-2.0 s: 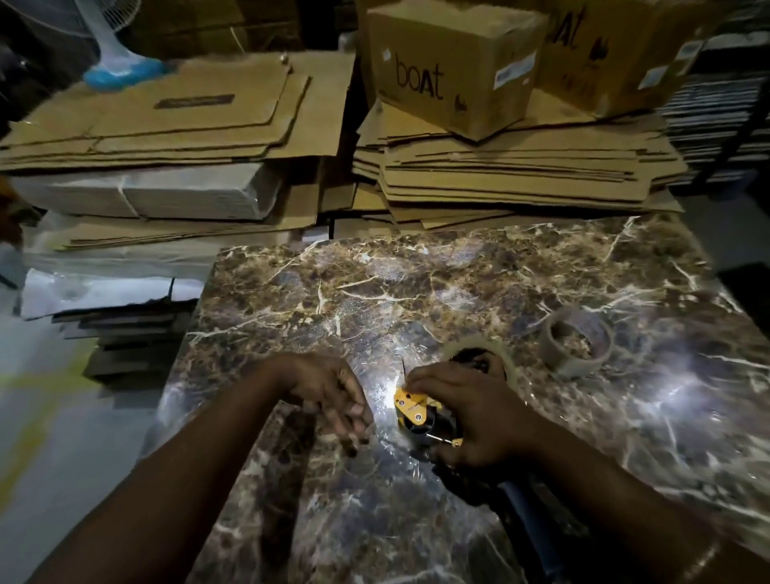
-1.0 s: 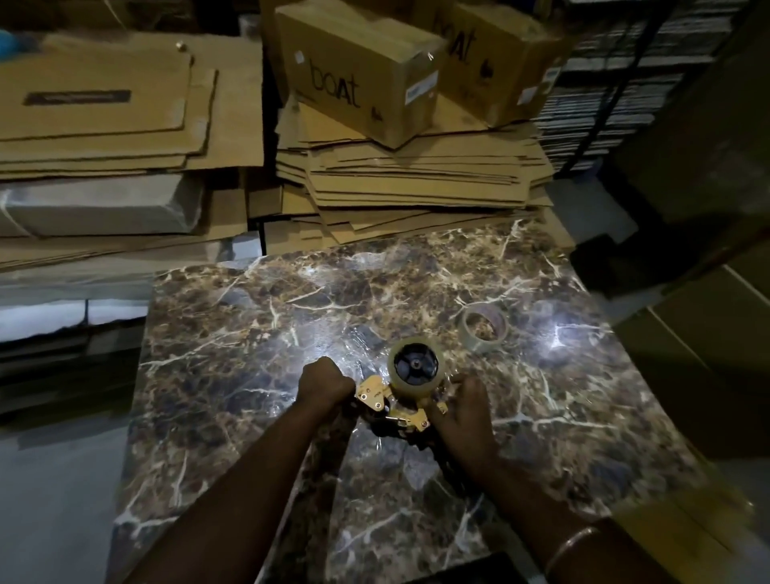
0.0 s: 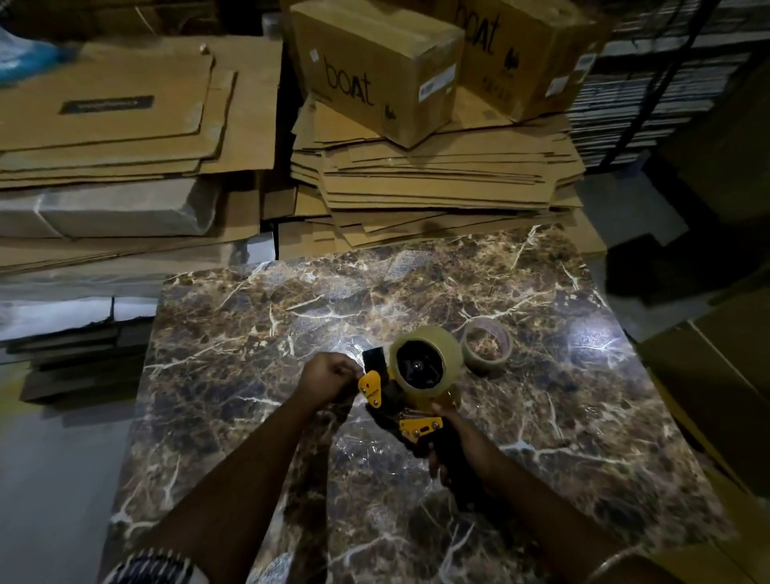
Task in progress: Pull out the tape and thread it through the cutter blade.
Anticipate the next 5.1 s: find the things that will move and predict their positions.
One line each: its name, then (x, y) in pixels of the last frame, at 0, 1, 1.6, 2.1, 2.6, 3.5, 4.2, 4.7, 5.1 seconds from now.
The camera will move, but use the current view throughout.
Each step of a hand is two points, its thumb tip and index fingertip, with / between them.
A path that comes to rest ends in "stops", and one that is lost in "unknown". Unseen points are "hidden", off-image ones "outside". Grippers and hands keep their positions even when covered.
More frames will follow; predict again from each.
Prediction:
yellow and black tape dispenser with clear tape roll: (415, 400) (424, 395) (422, 392) (413, 398) (440, 427) (433, 424) (473, 445) (517, 467) (528, 453)
left hand: (351, 380)/(363, 377) (376, 369)/(373, 357) (364, 379)/(375, 380) (367, 391)/(374, 389) (380, 391)/(387, 382) (398, 403)/(397, 393) (401, 403)/(398, 388) (397, 409)/(399, 389) (397, 422)/(400, 393)
right hand: (429, 407)/(422, 457) (441, 401)/(447, 447) (439, 401)/(456, 450) (450, 385)/(427, 443) (469, 428)/(469, 485) (452, 425)/(467, 465) (496, 441)/(498, 446) (553, 466)/(505, 505) (557, 447)/(529, 505)

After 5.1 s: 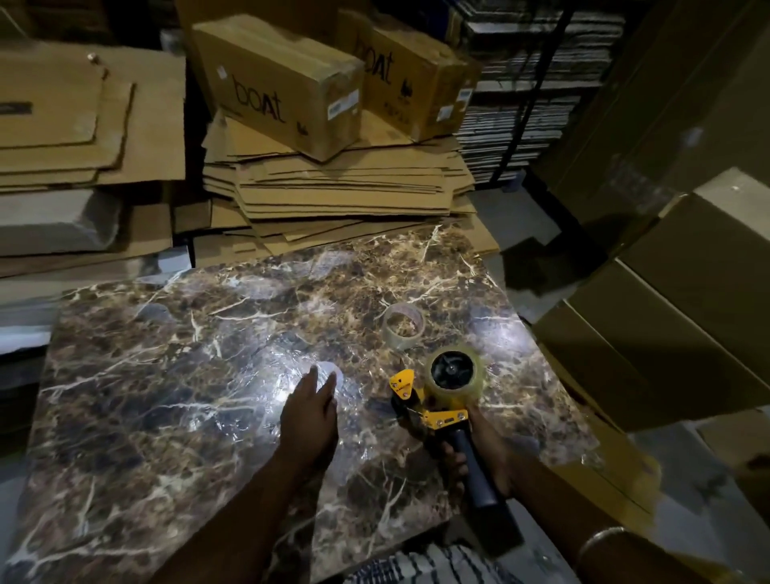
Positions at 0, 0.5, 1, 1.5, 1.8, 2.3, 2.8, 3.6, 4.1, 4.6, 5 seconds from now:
yellow and black tape dispenser with clear tape roll: (444, 406) (451, 383) (453, 381) (449, 383) (457, 379) (448, 377) (444, 376) (437, 375) stops
left hand: (331, 403)/(331, 378) (405, 417)/(404, 410) (449, 406)/(437, 422) (447, 402)/(440, 409) (428, 425)/(428, 434) (397, 410)/(385, 417) (395, 418)/(384, 423) (421, 432)/(396, 400) (405, 418)/(405, 408) (369, 408)/(379, 404) (367, 371)/(371, 367)
right hand: (466, 396)/(448, 447) (467, 375)/(464, 425) (469, 374)/(460, 410) (473, 376)/(460, 425) (475, 375)/(478, 418) (462, 381)/(478, 393) (455, 395)/(463, 372) (419, 416)/(413, 409) (418, 425)/(400, 392) (419, 415)/(407, 368) (414, 411)/(405, 368)

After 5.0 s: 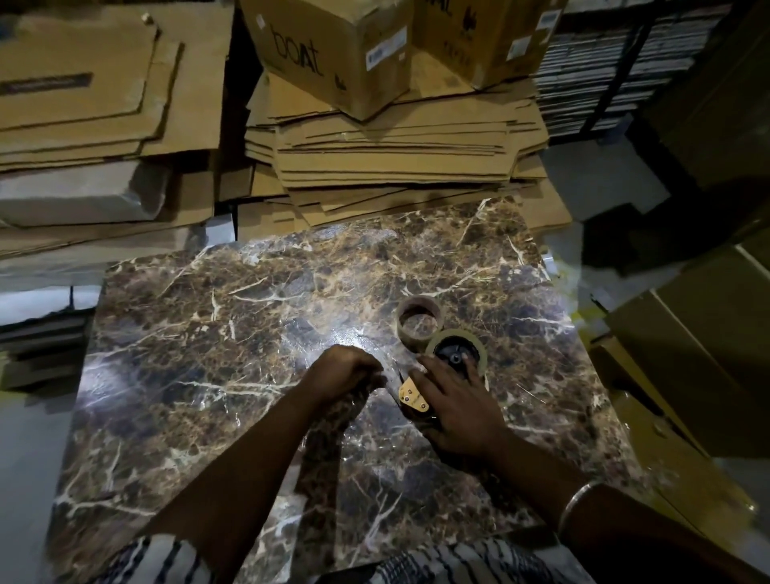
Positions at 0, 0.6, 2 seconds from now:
left hand: (372, 372)/(378, 367) (390, 360)/(378, 359) (389, 344)/(372, 352)
right hand: (417, 424)/(415, 373) (415, 418)/(415, 373) (406, 399)/(409, 356)

